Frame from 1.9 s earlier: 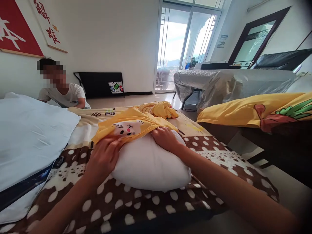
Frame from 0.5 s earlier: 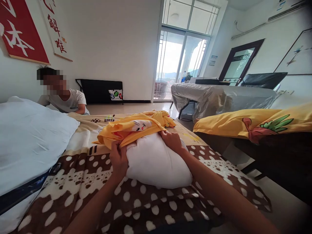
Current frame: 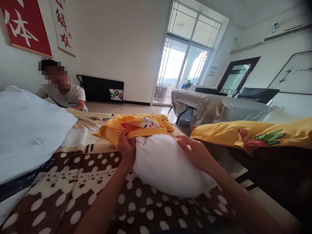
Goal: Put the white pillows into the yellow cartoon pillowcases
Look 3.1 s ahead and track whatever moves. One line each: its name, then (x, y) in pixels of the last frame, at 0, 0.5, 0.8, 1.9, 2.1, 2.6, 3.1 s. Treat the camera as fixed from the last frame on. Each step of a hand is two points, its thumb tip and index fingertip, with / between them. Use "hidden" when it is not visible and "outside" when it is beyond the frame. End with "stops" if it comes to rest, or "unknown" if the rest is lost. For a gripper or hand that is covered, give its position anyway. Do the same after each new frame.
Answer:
white pillow: (168, 164) (170, 159) (165, 160) (157, 141) (163, 157) (147, 168) (153, 163)
yellow rabbit pillowcase: (134, 127) (135, 129) (137, 130) (120, 117) (126, 124) (121, 135) (118, 138)
left hand: (131, 136)/(129, 132) (135, 140)/(137, 139) (134, 147)/(138, 143) (121, 139)/(125, 133) (125, 137)/(126, 133) (132, 141)/(135, 140) (121, 159)/(125, 154)
right hand: (175, 143)/(174, 141) (155, 142)/(154, 141) (164, 138)/(168, 140) (119, 158)/(117, 152) (119, 183)/(116, 177) (149, 170)/(147, 156) (118, 158)/(116, 149)

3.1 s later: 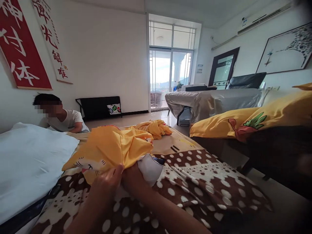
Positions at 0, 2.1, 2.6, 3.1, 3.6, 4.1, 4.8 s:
white pillow: (149, 169) (122, 192) (129, 194) (135, 196) (159, 162) (155, 167) (127, 148)
yellow rabbit pillowcase: (112, 151) hidden (120, 147) (115, 151) (122, 143) (116, 153) (129, 145)
right hand: (115, 170)/(113, 162) (125, 177)/(119, 172) unknown

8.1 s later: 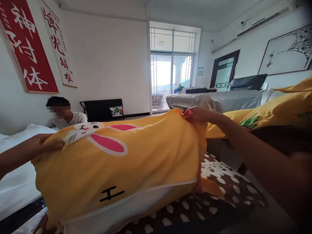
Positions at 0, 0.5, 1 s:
white pillow: (124, 209) (114, 187) (125, 208)
yellow rabbit pillowcase: (124, 166) (114, 141) (120, 159)
right hand: (184, 121)/(185, 123) (199, 89)/(199, 93) (190, 108)/(196, 108)

